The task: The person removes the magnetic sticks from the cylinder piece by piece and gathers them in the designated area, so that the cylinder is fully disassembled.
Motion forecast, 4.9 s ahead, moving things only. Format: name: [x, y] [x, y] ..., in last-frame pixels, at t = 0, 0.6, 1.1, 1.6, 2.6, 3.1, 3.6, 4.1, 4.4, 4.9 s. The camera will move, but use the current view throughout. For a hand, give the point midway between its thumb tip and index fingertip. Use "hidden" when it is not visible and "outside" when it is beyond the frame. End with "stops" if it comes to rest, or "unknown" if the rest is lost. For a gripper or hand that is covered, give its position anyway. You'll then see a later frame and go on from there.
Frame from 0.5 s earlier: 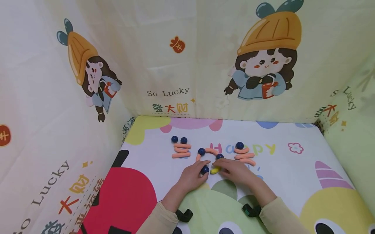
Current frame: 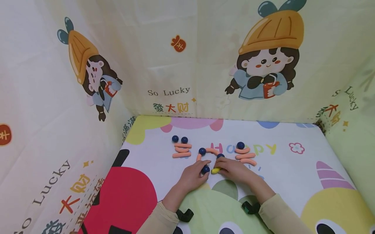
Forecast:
yellow curved magnetic stick: [216, 170] [219, 170] [235, 169] [247, 169] [251, 167] stops
dark blue magnetic ball: [206, 170] [206, 169] [206, 170] [207, 170] [206, 170] [206, 170] [206, 170] [206, 168] [206, 167] [201, 160]
left hand: [210, 169] [210, 169] [210, 170] [211, 171] [210, 172] [210, 172] [210, 172] [209, 170] [209, 169] [203, 161]
right hand: [216, 173] [219, 172] [236, 172] [248, 171] [241, 165] [221, 160] [215, 158] stops

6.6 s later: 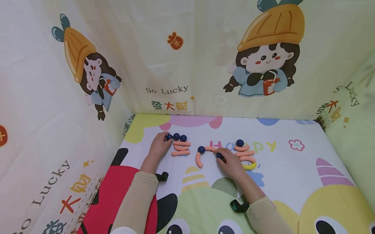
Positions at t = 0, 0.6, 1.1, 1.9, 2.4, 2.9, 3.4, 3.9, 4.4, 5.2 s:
dark blue magnetic ball: [219, 155] [219, 156] [220, 155] [219, 156] [220, 156] [220, 157] [220, 156] [220, 156] [224, 150] [248, 139]
left hand: [170, 137] [169, 136] [169, 138] [204, 167] stops
right hand: [216, 155] [216, 156] [217, 155] [217, 157] [217, 157] [217, 158] [217, 157] [217, 156] [221, 150] [247, 139]

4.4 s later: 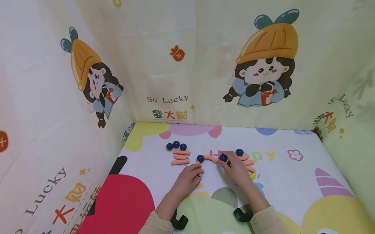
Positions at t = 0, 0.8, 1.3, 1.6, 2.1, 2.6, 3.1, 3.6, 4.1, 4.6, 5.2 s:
dark blue magnetic ball: [223, 158] [247, 147] [247, 148] [246, 148] [247, 150] stops
left hand: [203, 177] [203, 177] [203, 177] [203, 177] [203, 177] [203, 176] [203, 176] [203, 174] [203, 173] [203, 174] [199, 168]
right hand: [221, 158] [246, 148] [246, 148] [247, 147] [237, 147] [216, 153] [208, 157] stops

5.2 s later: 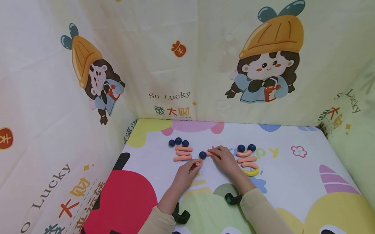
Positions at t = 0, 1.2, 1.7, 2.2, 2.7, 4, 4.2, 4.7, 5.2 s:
pink curved magnetic stick: [199, 163] [188, 164] [181, 164] stops
pink curved magnetic stick: [211, 153] [211, 153] [210, 153] [211, 154] [211, 154] [211, 155] [212, 155] [215, 154] [239, 158]
left hand: [201, 165] [185, 162] [177, 161] [177, 161] [187, 158] [203, 155] stops
right hand: [210, 154] [209, 153] [209, 154] [210, 154] [210, 154] [211, 155] [211, 155] [216, 155] [240, 160]

